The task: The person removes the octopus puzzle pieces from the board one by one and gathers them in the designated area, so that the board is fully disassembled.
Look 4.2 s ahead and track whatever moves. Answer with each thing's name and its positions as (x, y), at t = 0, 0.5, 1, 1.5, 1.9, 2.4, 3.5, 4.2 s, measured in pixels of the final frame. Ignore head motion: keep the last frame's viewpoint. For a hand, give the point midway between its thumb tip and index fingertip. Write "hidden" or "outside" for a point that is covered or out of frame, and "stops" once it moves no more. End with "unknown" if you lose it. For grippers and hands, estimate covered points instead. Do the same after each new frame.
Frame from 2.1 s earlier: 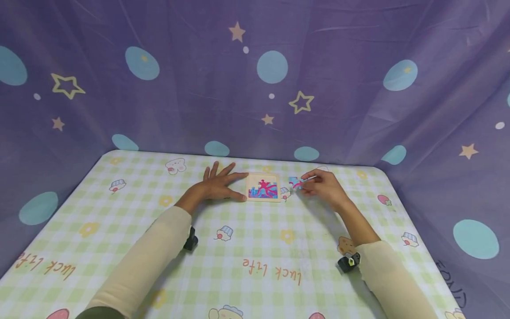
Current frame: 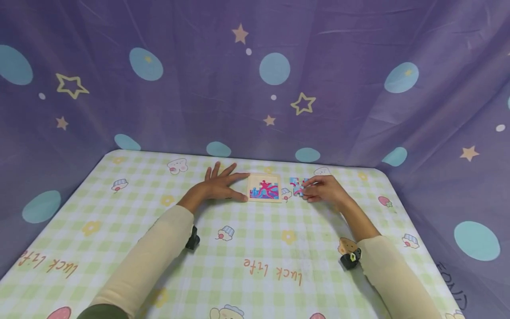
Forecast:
right hand: (297, 188) (294, 190) (292, 189) (281, 187) (270, 187) (262, 187) (261, 189) (262, 184)

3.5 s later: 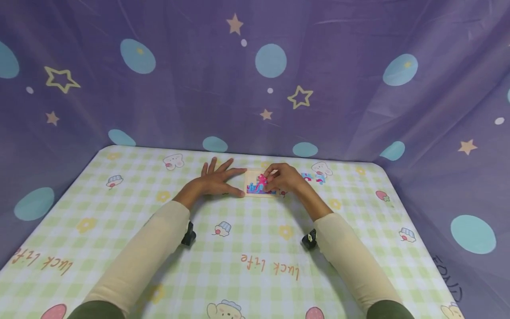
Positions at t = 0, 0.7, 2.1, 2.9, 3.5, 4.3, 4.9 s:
mostly pink octopus puzzle piece: (262, 180) (263, 179) (279, 180) (307, 186) stops
right hand: (258, 184) (259, 179) (275, 179) (301, 184) (304, 186) (298, 182) (277, 184)

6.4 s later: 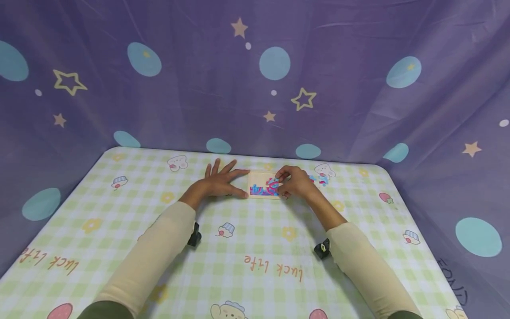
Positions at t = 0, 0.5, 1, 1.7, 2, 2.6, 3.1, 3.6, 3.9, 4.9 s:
pink and blue tentacle puzzle piece: (273, 183) (271, 182) (273, 181) (290, 182) (297, 181) (317, 184) (325, 188) (325, 189) (325, 189) hidden
right hand: (271, 186) (270, 189) (273, 182) (288, 181) (296, 181) (313, 183) (322, 187) (324, 187) (323, 188) (305, 182)

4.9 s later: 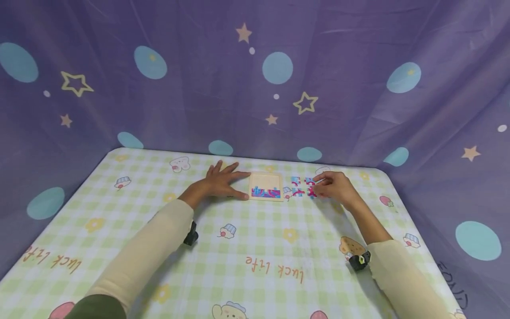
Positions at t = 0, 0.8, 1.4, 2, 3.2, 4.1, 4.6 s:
right hand: (306, 184) (275, 186) (262, 190) (257, 193) (256, 194) (255, 190) (257, 188)

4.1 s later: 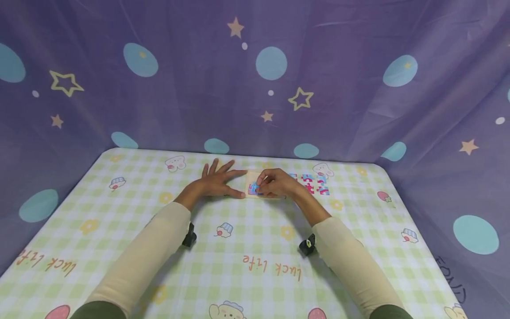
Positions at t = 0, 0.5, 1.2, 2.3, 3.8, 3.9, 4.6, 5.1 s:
blue and purple corner puzzle piece: (253, 189) (256, 187) (259, 188) (285, 189) (295, 201) stops
right hand: (252, 188) (254, 186) (258, 186) (284, 187) (293, 198) (293, 197) (278, 192) (265, 191)

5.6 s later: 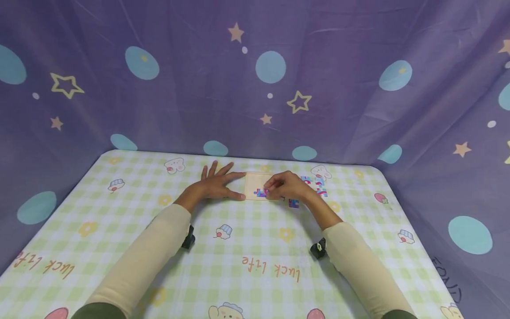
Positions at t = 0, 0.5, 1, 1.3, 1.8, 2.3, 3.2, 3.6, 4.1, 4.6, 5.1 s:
blue and magenta tabbed puzzle piece: (261, 192) (261, 193) (260, 192) (260, 191) (261, 191) (266, 190) (285, 192) (296, 194) (308, 202) stops
right hand: (260, 193) (260, 194) (259, 193) (260, 192) (261, 191) (267, 189) (285, 190) (296, 194) (306, 201) stops

